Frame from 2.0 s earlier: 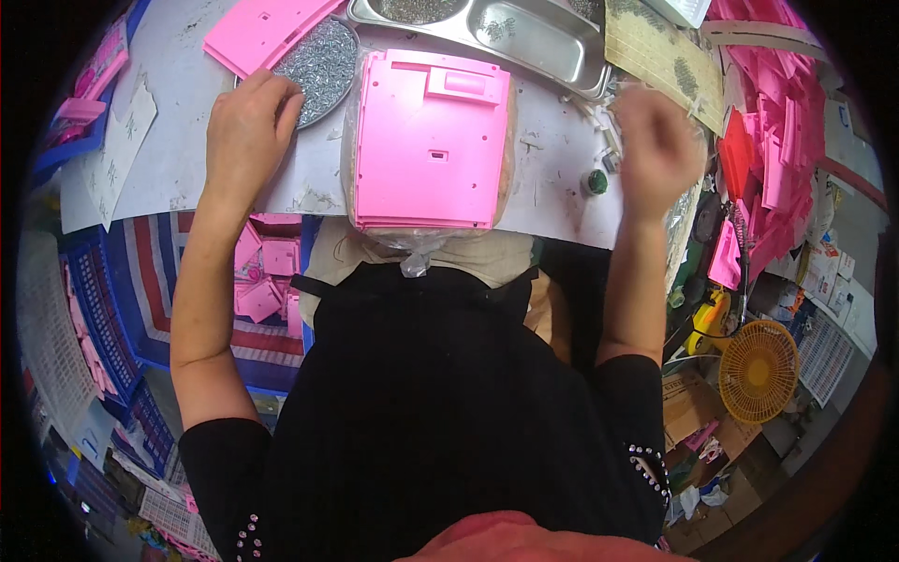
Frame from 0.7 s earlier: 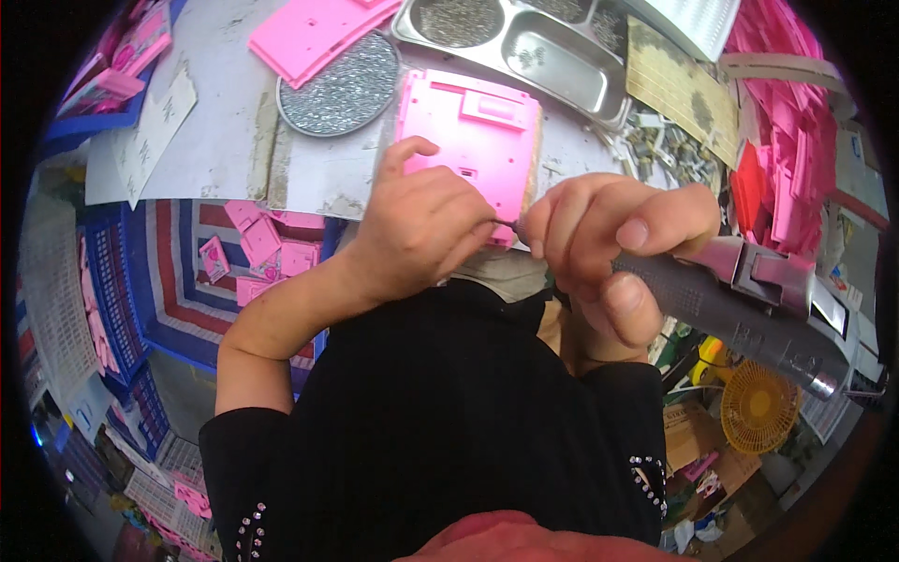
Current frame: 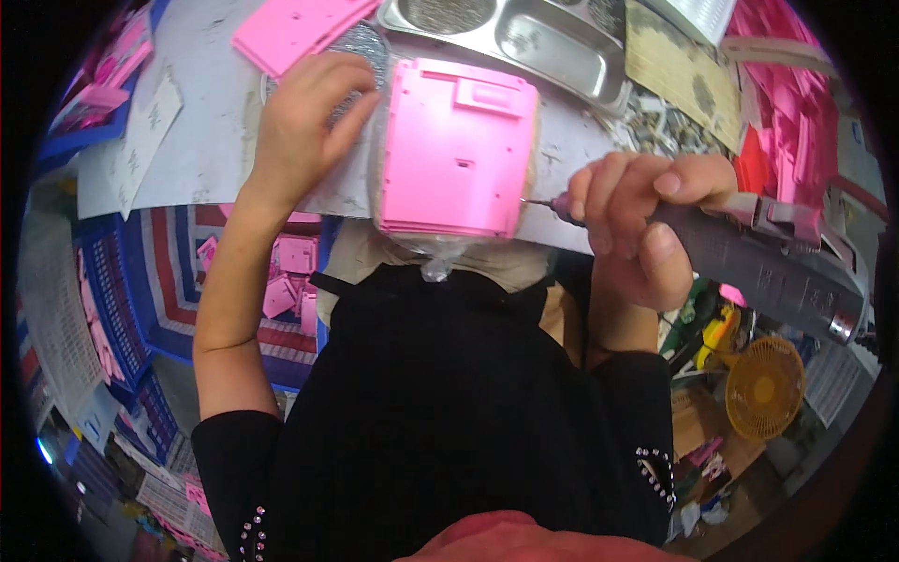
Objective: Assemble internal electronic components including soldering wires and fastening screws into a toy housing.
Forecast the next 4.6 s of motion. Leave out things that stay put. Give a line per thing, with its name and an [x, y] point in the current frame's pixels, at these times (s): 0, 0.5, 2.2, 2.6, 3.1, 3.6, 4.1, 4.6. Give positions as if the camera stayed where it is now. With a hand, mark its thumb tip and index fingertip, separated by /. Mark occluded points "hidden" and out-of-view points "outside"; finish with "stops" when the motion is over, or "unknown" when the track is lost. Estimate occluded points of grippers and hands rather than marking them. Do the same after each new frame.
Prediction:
gray electric screwdriver: [723, 259] [729, 306] hidden hidden hidden outside [763, 191] [677, 304]
left hand: [370, 100]/[367, 87] [470, 181]/[485, 167] [408, 244]/[392, 246] [411, 244]/[392, 244] [437, 225]/[428, 212] [468, 196]/[479, 182] [456, 192]/[462, 181] [458, 191]/[477, 172]
right hand: [640, 248]/[673, 180] [634, 292]/[660, 236] [437, 223]/[401, 192] [435, 226]/[403, 201] [449, 230]/[399, 90] unknown

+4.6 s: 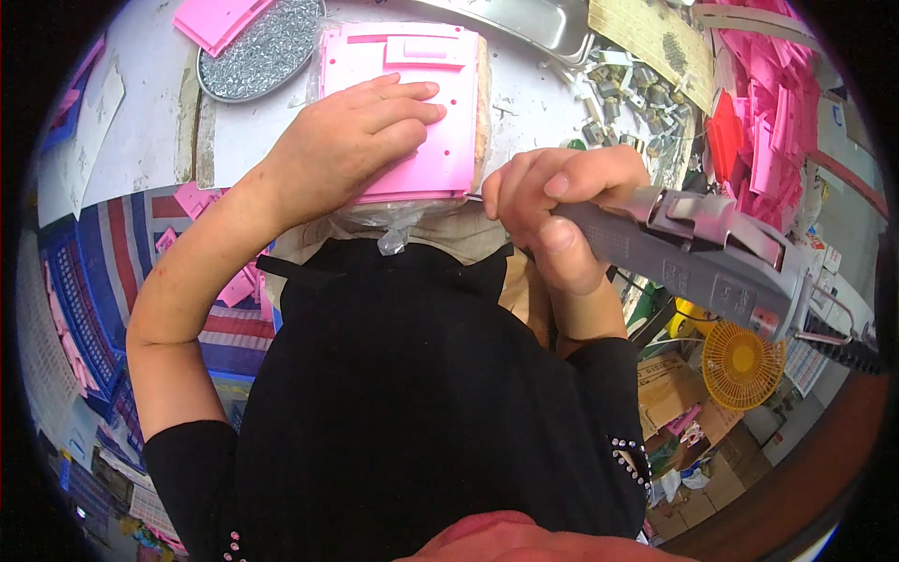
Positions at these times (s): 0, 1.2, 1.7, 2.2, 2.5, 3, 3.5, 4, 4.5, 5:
gray electric screwdriver: [660, 253] [617, 104] outside [615, 36] [609, 59] outside outside outside outside outside
left hand: [397, 148]/[419, 126] [410, 156]/[414, 140] [411, 158]/[411, 146] [413, 152]/[410, 142] [409, 151]/[423, 129] [417, 149]/[419, 131] [366, 122]/[360, 111] [272, 62]/[265, 63] [322, 67]/[310, 57] [325, 70]/[314, 61]
right hand: [532, 230]/[558, 175] [469, 100]/[500, 87] outside [490, 85]/[510, 54] [460, 103]/[485, 76] [585, 73]/outside [440, 79]/outside outside outside outside

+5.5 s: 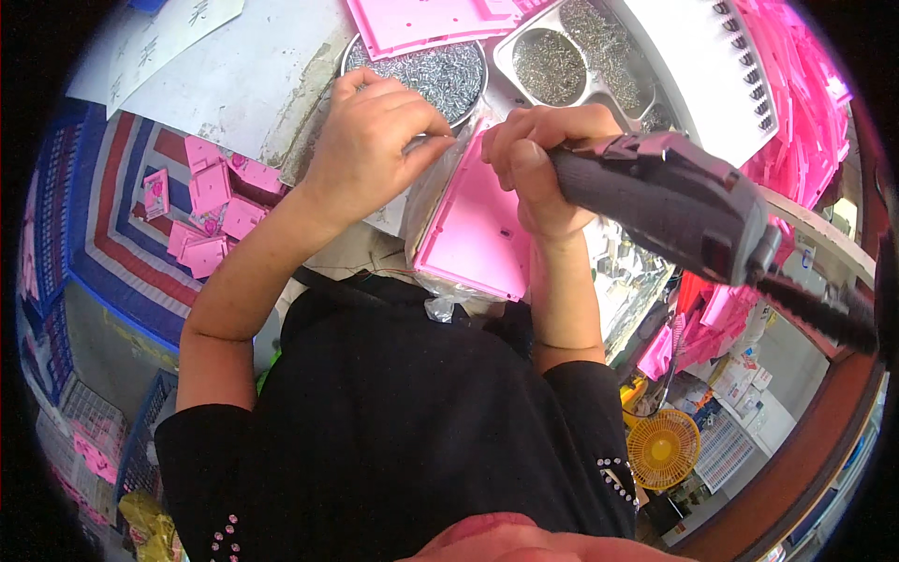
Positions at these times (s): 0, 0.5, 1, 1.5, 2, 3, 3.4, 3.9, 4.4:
gray electric screwdriver: [639, 197] [689, 238] [637, 294] [582, 321] [652, 360] [545, 390] [728, 343] [691, 252] [686, 252]
left hand: [446, 140]/[435, 133] [466, 171]/[462, 162] [415, 92]/[413, 85] [434, 95]/[413, 92] [441, 208]/[447, 198] [421, 229]/[453, 217] [414, 225]/[452, 217] [519, 208]/[554, 188] [518, 207]/[554, 188]
right hand: [507, 140]/[530, 132] [603, 205]/[622, 152] [505, 263]/[534, 224] [443, 250]/[463, 249] [595, 351]/[607, 280] [417, 317]/[438, 316] [691, 312]/[710, 274] [645, 229]/[655, 201] [630, 223]/[648, 200]

